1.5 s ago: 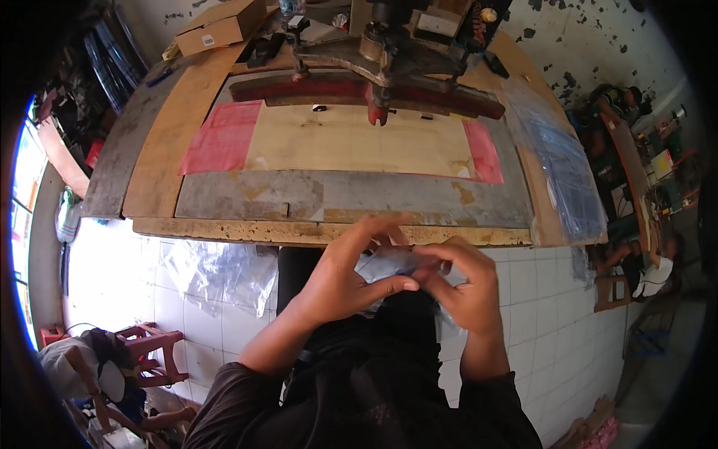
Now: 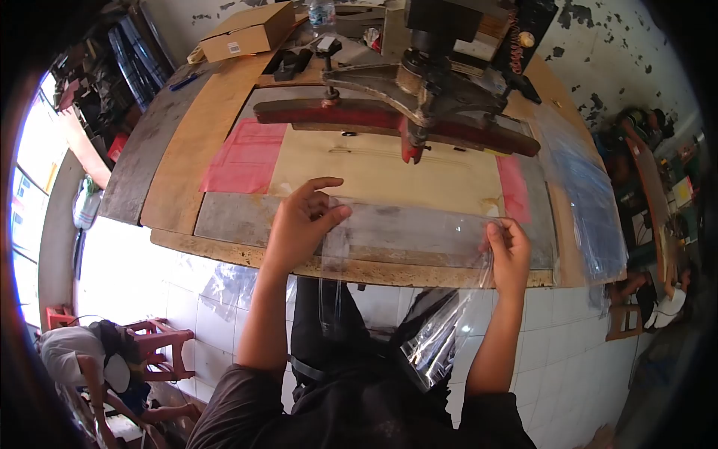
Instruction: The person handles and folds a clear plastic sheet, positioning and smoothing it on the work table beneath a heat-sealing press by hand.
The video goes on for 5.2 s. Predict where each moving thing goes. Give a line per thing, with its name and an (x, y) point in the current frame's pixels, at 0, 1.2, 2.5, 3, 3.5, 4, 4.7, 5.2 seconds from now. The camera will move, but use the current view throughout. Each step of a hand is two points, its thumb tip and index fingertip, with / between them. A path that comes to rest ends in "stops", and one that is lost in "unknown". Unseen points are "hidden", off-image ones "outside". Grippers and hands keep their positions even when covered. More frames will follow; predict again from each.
left hand: (348, 211)/(341, 187) (374, 253)/(376, 221) (406, 270)/(386, 214) (414, 275)/(395, 217) (423, 277)/(410, 222) (421, 280)/(411, 222) (422, 287)/(414, 223) (411, 274)/(403, 217)
right hand: (490, 224)/(487, 226) (469, 243)/(474, 225) (433, 268)/(447, 227) (434, 267)/(442, 228) (418, 271)/(423, 230) (429, 276)/(444, 229) (428, 278)/(442, 231) (433, 277)/(439, 237)

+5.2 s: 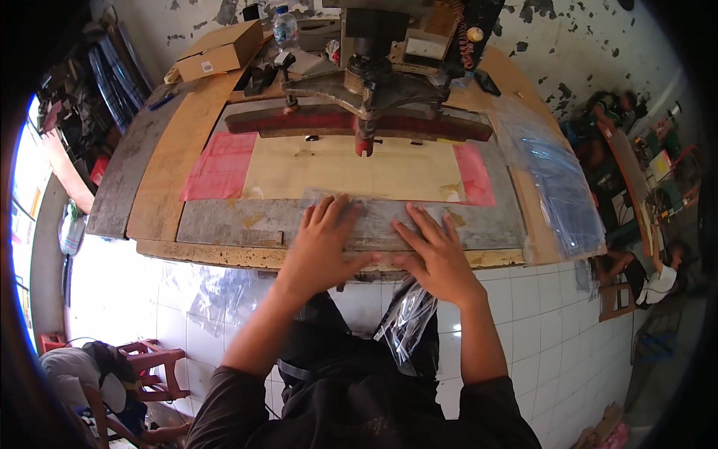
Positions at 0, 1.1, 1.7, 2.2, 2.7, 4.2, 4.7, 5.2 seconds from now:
clear plastic sheet: (378, 264) (452, 261) (486, 325) (441, 349) (439, 334) (399, 326) (403, 329) (408, 320)
left hand: (374, 257)/(362, 206) (385, 318)/(377, 261) (372, 356)/(382, 336) (333, 330)/(352, 336) (337, 310)/(338, 330) (396, 322)/(402, 323) (401, 320)/(411, 308) (396, 325)/(396, 283)
right hand: (397, 261)/(398, 222) (567, 261)/(568, 243) (618, 359)/(641, 338) (596, 379)/(621, 343) (564, 319)/(578, 290) (393, 350)/(415, 302) (415, 319)/(420, 298) (434, 304)/(439, 294)

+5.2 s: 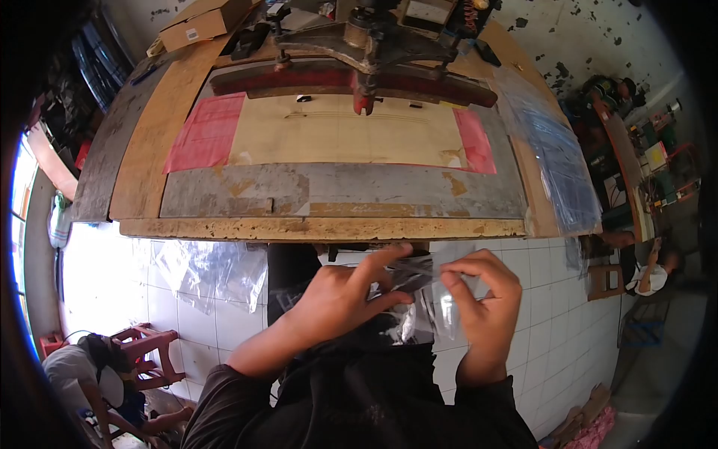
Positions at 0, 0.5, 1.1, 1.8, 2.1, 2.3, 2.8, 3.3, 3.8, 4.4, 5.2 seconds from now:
clear plastic sheet: (415, 294) (409, 284) (379, 236) (375, 224) (373, 229) (375, 229) (374, 229) (375, 231) (371, 235) (370, 238) (367, 240)
left hand: (401, 299)/(402, 253) (334, 261)/(318, 240) (302, 171)/(294, 142) (300, 170)/(297, 149) (297, 167)/(293, 144) (298, 167)/(293, 144) (298, 168)/(294, 148) (296, 167)/(292, 148) (296, 172)/(291, 150) stops
right hand: (443, 277)/(449, 266) (529, 253)/(527, 248) (456, 163)/(455, 165) (462, 165)/(459, 166) (460, 166)/(460, 159) (459, 166)/(460, 154) (458, 168)/(457, 158) (456, 169)/(453, 155) (456, 183)/(449, 166) (454, 187)/(447, 167) (449, 192)/(449, 188)

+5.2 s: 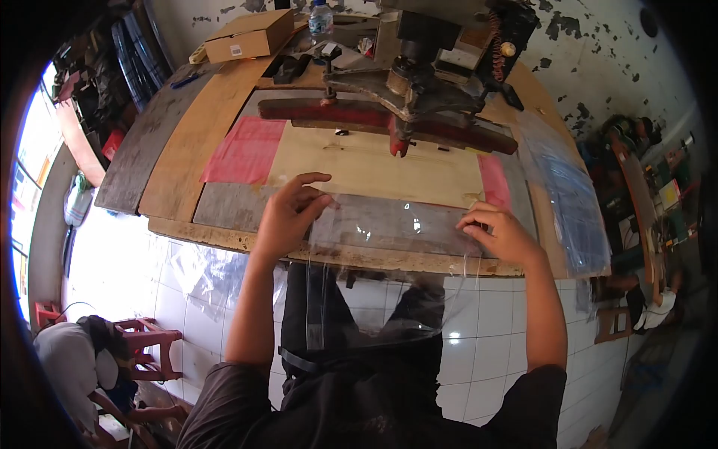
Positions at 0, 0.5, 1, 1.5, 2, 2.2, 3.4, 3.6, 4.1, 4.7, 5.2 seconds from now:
clear plastic sheet: (390, 269) (391, 253) (401, 258) (403, 260) (395, 252) (393, 252) (385, 249) (388, 250) (393, 249) (401, 245) (399, 247)
left hand: (329, 199)/(328, 179) (314, 197)/(315, 172) (319, 193)/(319, 167) (318, 192)/(316, 167) (303, 184)/(302, 158) (301, 184)/(299, 160) unknown
right hand: (468, 232)/(467, 228) (488, 224)/(492, 221) (494, 209)/(503, 209) (500, 205)/(507, 204) (504, 187)/(503, 184) (503, 180)/(501, 175) (498, 197)/(495, 178) (499, 194)/(496, 182) (501, 190)/(501, 185) (505, 207)/(501, 188) (503, 209)/(502, 185)

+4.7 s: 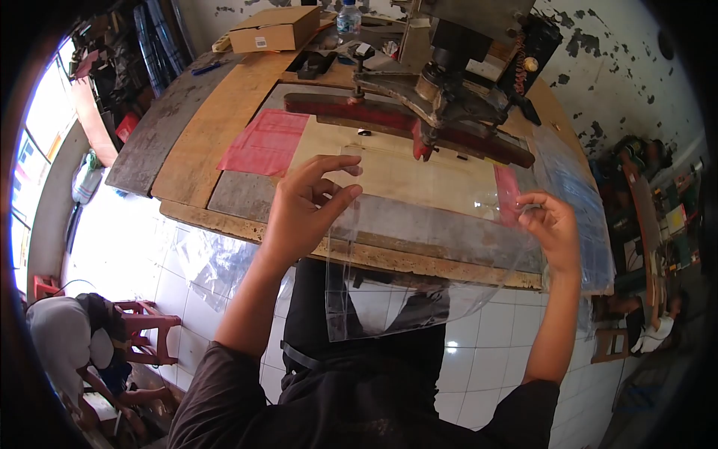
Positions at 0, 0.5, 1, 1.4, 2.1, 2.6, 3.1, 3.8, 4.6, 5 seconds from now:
clear plastic sheet: (420, 247) (417, 250) (416, 249) (409, 247) (409, 249) (414, 252) (409, 249) (408, 236) (404, 232) (404, 227)
left hand: (352, 189)/(354, 162) (348, 194)/(351, 165) (346, 198)/(348, 166) (338, 195)/(338, 159) (332, 185)/(339, 162) (360, 175)/(370, 163) (356, 174)/(366, 162) (363, 191)/(367, 172) (360, 192)/(366, 169) (360, 186)/(363, 165)
right hand: (520, 219)/(518, 200) (518, 220)/(519, 196) (515, 219)/(509, 196) (515, 218)/(511, 196) (518, 210)/(519, 192) (486, 196)/(482, 189) (482, 194)/(473, 184) (474, 204)/(475, 193) (477, 204)/(476, 197) (474, 195)/(475, 190)

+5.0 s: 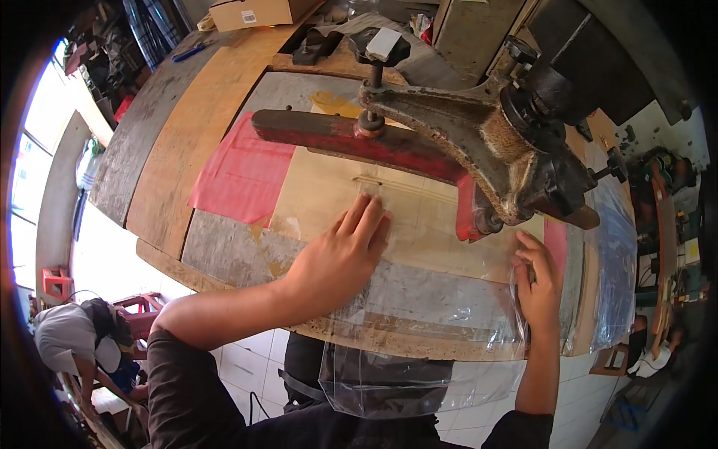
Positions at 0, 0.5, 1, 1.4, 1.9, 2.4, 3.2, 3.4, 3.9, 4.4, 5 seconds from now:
left hand: (371, 249)/(377, 218) (366, 246)/(373, 216) (366, 246)/(376, 218) (365, 245)/(376, 220) (364, 247)/(375, 221) (364, 244)/(376, 214) (361, 239)/(364, 224) (361, 239)/(367, 222) (367, 246)/(375, 222) (373, 243)/(377, 217) (369, 240)/(377, 212)

